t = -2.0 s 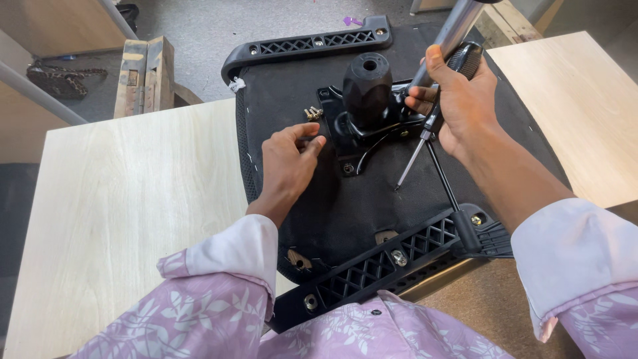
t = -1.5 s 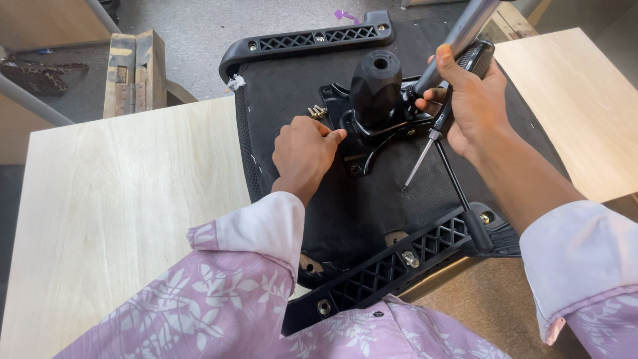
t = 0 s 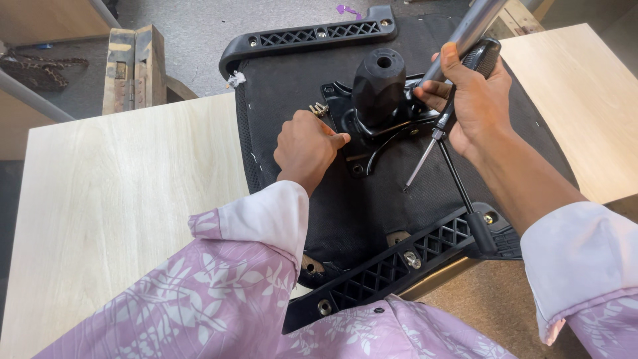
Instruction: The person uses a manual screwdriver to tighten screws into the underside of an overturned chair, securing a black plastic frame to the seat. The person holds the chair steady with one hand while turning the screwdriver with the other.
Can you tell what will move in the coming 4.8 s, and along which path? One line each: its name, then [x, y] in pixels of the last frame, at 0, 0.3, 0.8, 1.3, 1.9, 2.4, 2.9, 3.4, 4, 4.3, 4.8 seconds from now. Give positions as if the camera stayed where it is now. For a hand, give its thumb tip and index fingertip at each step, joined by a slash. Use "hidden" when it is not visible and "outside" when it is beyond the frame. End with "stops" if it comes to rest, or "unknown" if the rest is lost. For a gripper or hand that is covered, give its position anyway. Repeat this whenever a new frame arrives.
black-handled screwdriver: [450, 111] [448, 112] [449, 112] [448, 110] [447, 111] [445, 111] [445, 109] [478, 124] [466, 121] [461, 119] [456, 122]
left hand: [347, 140]/[331, 144] [347, 140]/[331, 144] [349, 139]/[332, 143] [348, 138]/[333, 144] [346, 138]/[333, 145] [344, 137]/[333, 145] [345, 133]/[334, 143] [321, 125]/[309, 109] [327, 112]/[325, 103] [323, 110]/[324, 105] [325, 100]/[323, 100]
right hand: [445, 45]/[453, 54] [445, 47]/[451, 54] [447, 45]/[451, 54] [446, 44]/[451, 50] [447, 44]/[452, 53] [444, 44]/[450, 53] [444, 43]/[453, 51] [494, 51]/[502, 64] [458, 71]/[475, 81] [449, 70]/[467, 79] [439, 68]/[457, 78]

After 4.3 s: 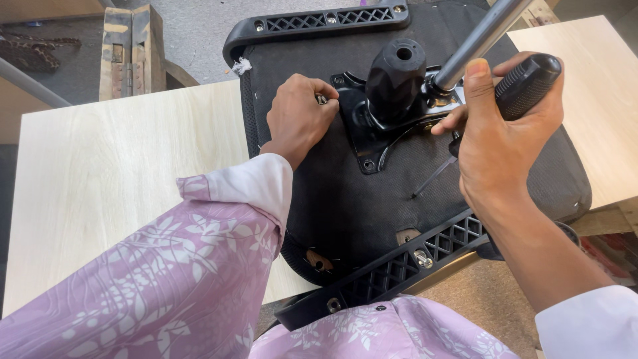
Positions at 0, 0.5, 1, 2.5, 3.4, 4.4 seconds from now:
black-handled screwdriver: [488, 120] [483, 123] [483, 120] [432, 88] [427, 94] [407, 86]
small metal screw: [323, 99] [336, 93] [375, 157] [370, 164] stops
left hand: [333, 104]/[333, 99] [336, 93]/[333, 93] [377, 157]/[374, 146] [375, 177]/[366, 149] [362, 162]/[366, 148] [362, 161]/[367, 151]
right hand: [480, 67]/[496, 77] [469, 65]/[487, 76] [466, 71]/[487, 74] [508, 47]/[459, 41] [490, 59]/[446, 53] [394, 84]/[412, 25]

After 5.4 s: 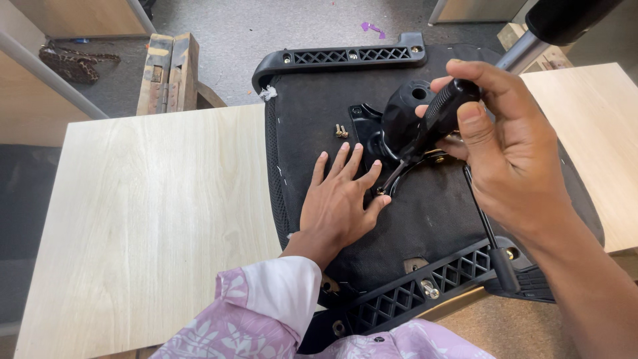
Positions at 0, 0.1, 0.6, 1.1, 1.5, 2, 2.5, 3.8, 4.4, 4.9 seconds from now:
black-handled screwdriver: [429, 130] [426, 133] [432, 138] [422, 143] [413, 143] [416, 141] [420, 141] [409, 140] [426, 134] [435, 130]
left hand: [388, 199]/[377, 163] [387, 196]/[375, 162] [384, 202]/[374, 164] [385, 203]/[375, 166] [385, 202]/[374, 164] [385, 202]/[374, 165] [384, 202]/[373, 165] [382, 198]/[377, 190] [381, 194]/[373, 185] [384, 196]/[379, 172]
right hand: [466, 108]/[452, 74] [456, 121]/[439, 91] [452, 128]/[456, 86] [428, 138]/[431, 103] [414, 125]/[420, 87] [429, 126]/[434, 88] [418, 120]/[442, 96] [424, 131]/[424, 93] [426, 115]/[443, 76] [453, 116]/[463, 81]

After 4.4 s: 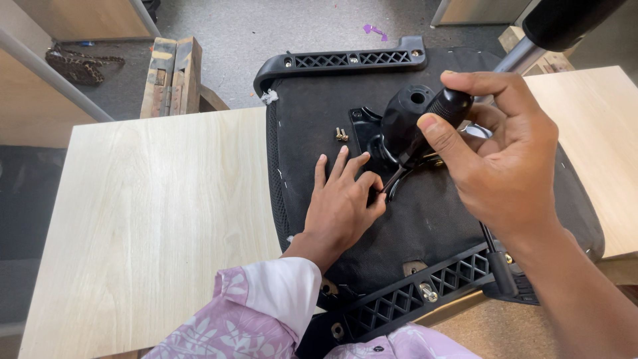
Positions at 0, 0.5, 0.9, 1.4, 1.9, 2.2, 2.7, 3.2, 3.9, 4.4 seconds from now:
black-handled screwdriver: [427, 138] [435, 134] [438, 137] [418, 140] [410, 136] [406, 140] [425, 146] [433, 145] stops
left hand: [383, 197]/[375, 188] [386, 199]/[381, 175] [387, 199]/[381, 163] [385, 196]/[378, 188] [384, 195]/[377, 185] [385, 196]/[378, 184] [385, 194]/[378, 185] [386, 194]/[380, 185] [392, 203]/[384, 168] [391, 200]/[382, 167]
right hand: [426, 119]/[443, 81] [453, 120]/[463, 86] [443, 114]/[470, 87] [420, 128]/[435, 100] [413, 121]/[421, 85] [407, 131]/[404, 93] [425, 164]/[422, 140] [439, 162]/[424, 135] [434, 151]/[437, 141] [443, 159]/[435, 136]

